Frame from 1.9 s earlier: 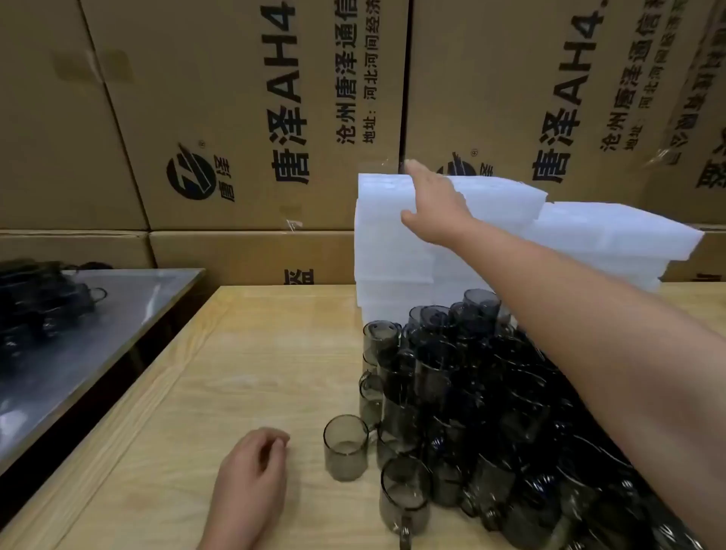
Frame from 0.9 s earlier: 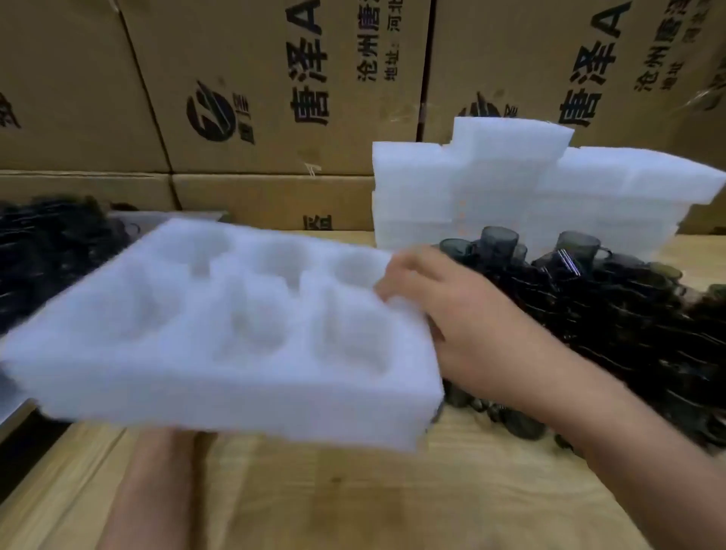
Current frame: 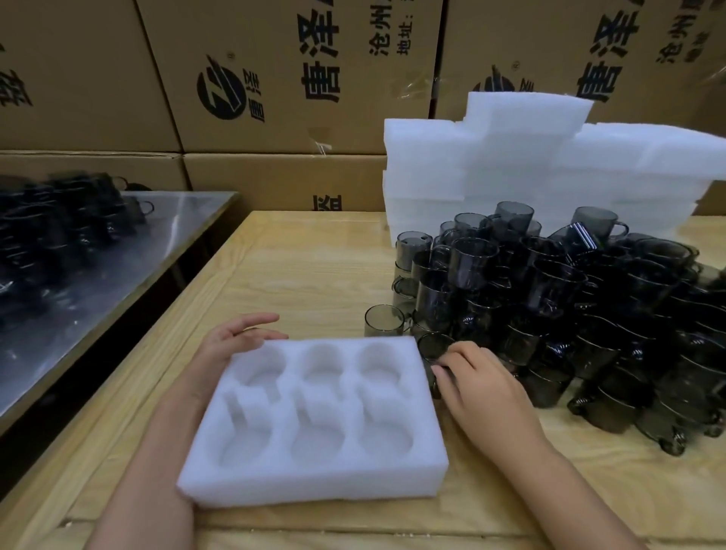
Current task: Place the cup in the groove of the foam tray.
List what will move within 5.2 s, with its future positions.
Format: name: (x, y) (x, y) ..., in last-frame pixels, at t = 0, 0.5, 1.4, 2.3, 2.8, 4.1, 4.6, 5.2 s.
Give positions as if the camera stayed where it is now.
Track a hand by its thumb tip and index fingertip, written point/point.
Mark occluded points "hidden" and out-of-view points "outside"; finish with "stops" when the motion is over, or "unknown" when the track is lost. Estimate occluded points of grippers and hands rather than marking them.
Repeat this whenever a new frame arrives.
white foam tray: (318, 417) (324, 415) (364, 403) (363, 408) (368, 405) (351, 404) stops
smoky glass cup: (434, 356) (464, 366) (300, 337) (309, 348) (311, 349) (297, 349) stops
smoky glass cup: (385, 322) (385, 322) (385, 322) (385, 322) (374, 318) (349, 350) stops
smoky glass cup: (472, 263) (472, 263) (472, 263) (472, 263) (472, 263) (472, 263) (469, 259) (406, 277)
left hand: (260, 346)/(277, 320) (267, 342)/(277, 319) (306, 294)/(316, 324) (319, 332)/(321, 310) (308, 341)/(319, 322) (293, 342)/(309, 324) stops
right hand: (440, 375)/(446, 371) (475, 369)/(481, 388) (289, 326)/(298, 330) (318, 357)/(303, 335) (382, 297)/(368, 299) (356, 335)/(336, 302) (444, 261)/(479, 249) (421, 279)/(420, 295)

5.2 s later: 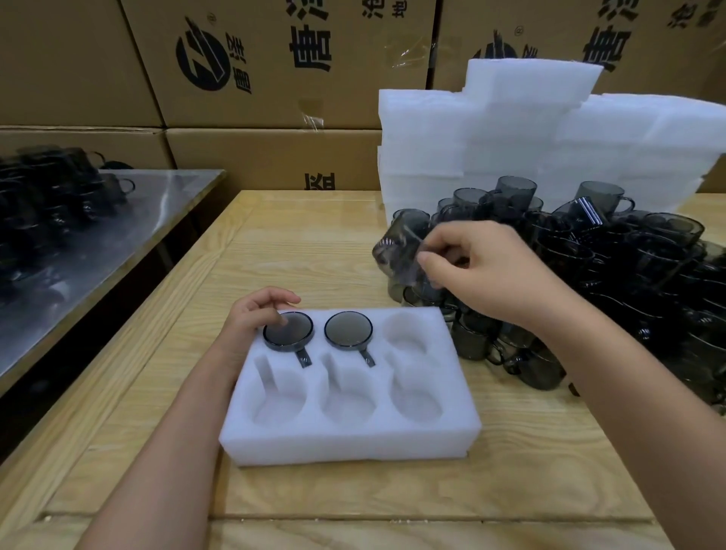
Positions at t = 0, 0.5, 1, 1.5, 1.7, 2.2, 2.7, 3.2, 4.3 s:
smoky glass cup: (403, 254) (404, 309) (411, 323) (395, 331) stops
smoky glass cup: (561, 261) (561, 261) (561, 261) (561, 261) (561, 261) (561, 261) (539, 233) (420, 361) (410, 388)
left hand: (283, 324)/(299, 304) (285, 325)/(299, 305) (285, 323)/(299, 305) (284, 324)/(298, 304) (283, 325)/(298, 307) (278, 325)/(292, 302) (279, 325)/(293, 304) (279, 324)/(294, 305) (349, 237)/(367, 235)
right hand: (418, 256)/(417, 273) (393, 321)/(405, 299) (397, 332)/(384, 284) (373, 362)/(388, 299) (373, 367)/(387, 301) (532, 259)/(584, 240) (524, 249)/(556, 250) (407, 386)/(449, 374) (361, 367)/(355, 347)

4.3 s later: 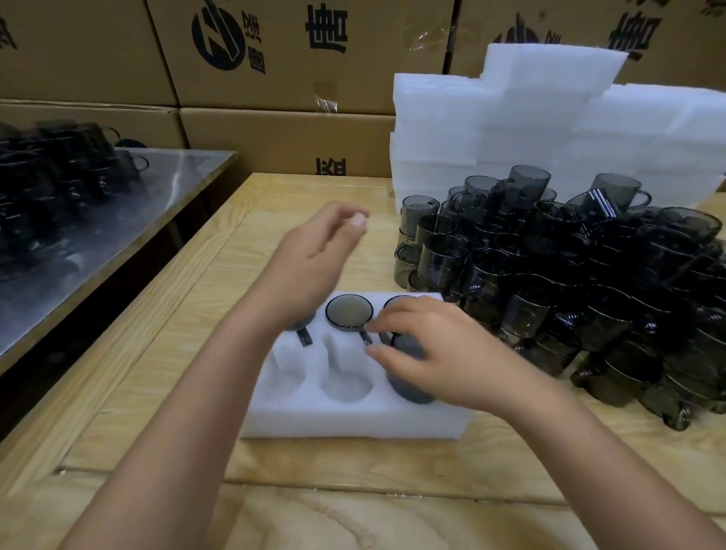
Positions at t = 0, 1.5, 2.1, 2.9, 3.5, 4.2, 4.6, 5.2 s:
smoky glass cup: (442, 261) (442, 261) (411, 264) (337, 354) (336, 365) (343, 381) (340, 370) (329, 374)
left hand: (358, 217)/(375, 217) (259, 255)/(285, 249) (279, 265)/(299, 271) (282, 267)/(299, 270) (283, 267)/(300, 272) (376, 296)/(390, 274) (283, 253)/(292, 253) (270, 274)/(293, 284)
right hand: (364, 346)/(358, 327) (430, 263)/(448, 242) (410, 262)/(416, 265) (343, 386)/(369, 364) (328, 382)/(325, 323) (345, 340)/(337, 274) (339, 314)/(347, 280) (500, 286)/(498, 278)

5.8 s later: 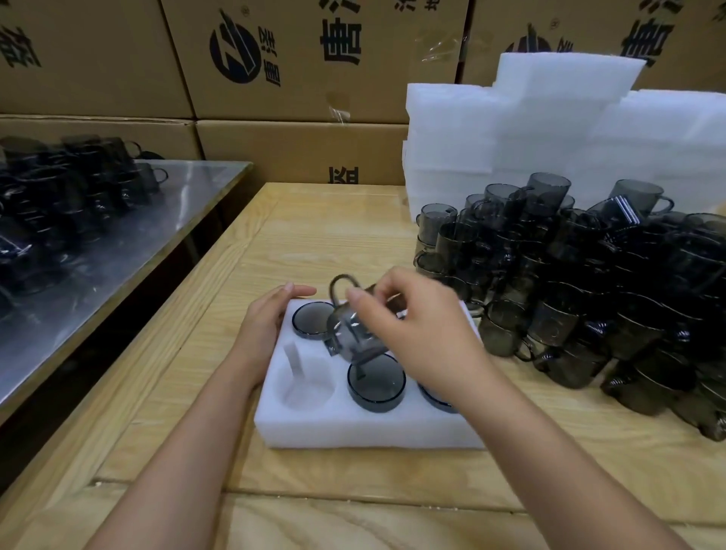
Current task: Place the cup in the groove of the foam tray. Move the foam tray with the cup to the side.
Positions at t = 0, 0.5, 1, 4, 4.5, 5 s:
white foam tray: (374, 374) (376, 373) (379, 373) (286, 180) stops
smoky glass cup: (361, 328) (319, 347) (294, 372) (255, 175) stops
right hand: (343, 287)/(371, 317) (303, 361)/(336, 329) (259, 390)/(289, 337) unknown

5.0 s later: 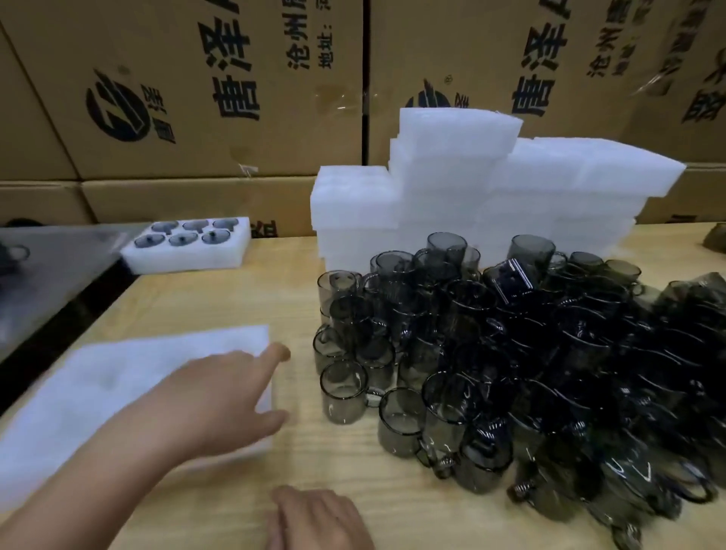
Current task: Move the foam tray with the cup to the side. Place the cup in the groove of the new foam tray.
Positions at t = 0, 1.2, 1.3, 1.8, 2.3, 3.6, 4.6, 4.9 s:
white foam tray: hidden (262, 547) outside (284, 539) (290, 540) (290, 540) (291, 536) (287, 542)
smoky glass cup: (449, 411) (449, 411) (449, 411) (451, 422) (353, 456) (336, 475) stops
smoky glass cup: (355, 321) (355, 321) (355, 321) (355, 321) (355, 321) (355, 321) (276, 463) (284, 463)

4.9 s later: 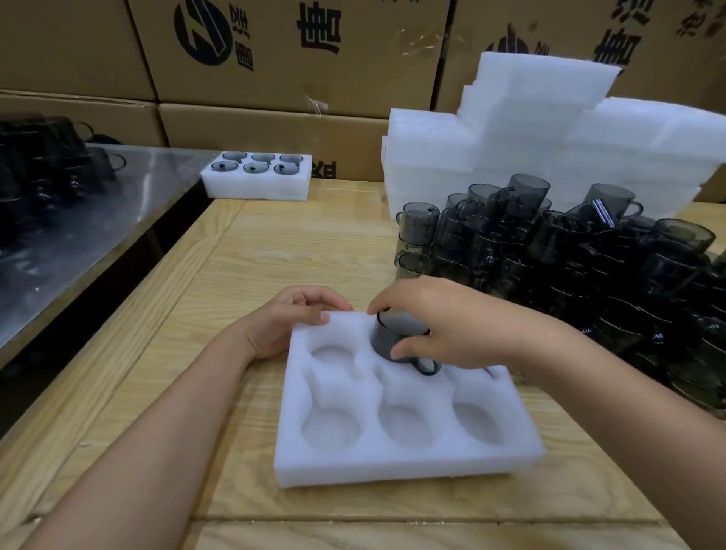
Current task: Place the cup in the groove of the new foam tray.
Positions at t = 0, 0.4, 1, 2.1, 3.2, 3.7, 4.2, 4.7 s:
white foam tray: (399, 399) (395, 397) (400, 396) (399, 397) (395, 399) (396, 399) (372, 391) (351, 339)
smoky glass cup: (459, 340) (459, 340) (459, 340) (459, 340) (459, 340) (459, 340) (438, 342) (399, 285)
smoky glass cup: (400, 338) (384, 344) (399, 339) (399, 339) (399, 339) (399, 339) (374, 339) (348, 292)
smoky glass cup: (413, 268) (413, 268) (410, 274) (334, 329) hidden (328, 342) (309, 335) (290, 300)
smoky glass cup: (446, 300) (446, 300) (446, 300) (446, 300) (446, 300) (446, 299) (423, 291) (450, 276)
left hand: (328, 324)/(349, 312) (329, 322)/(352, 310) (329, 323)/(351, 309) (316, 296)/(335, 304) (313, 269)/(347, 280) (328, 333)/(354, 315) (309, 326)/(334, 313) (294, 292)/(301, 274)
right hand: (383, 346)/(363, 305) (357, 395)/(359, 304) (406, 261)/(424, 253) (297, 294)/(345, 296) (289, 310)/(313, 291) (464, 284)/(437, 277) (423, 264)/(423, 262) (474, 263)/(457, 266)

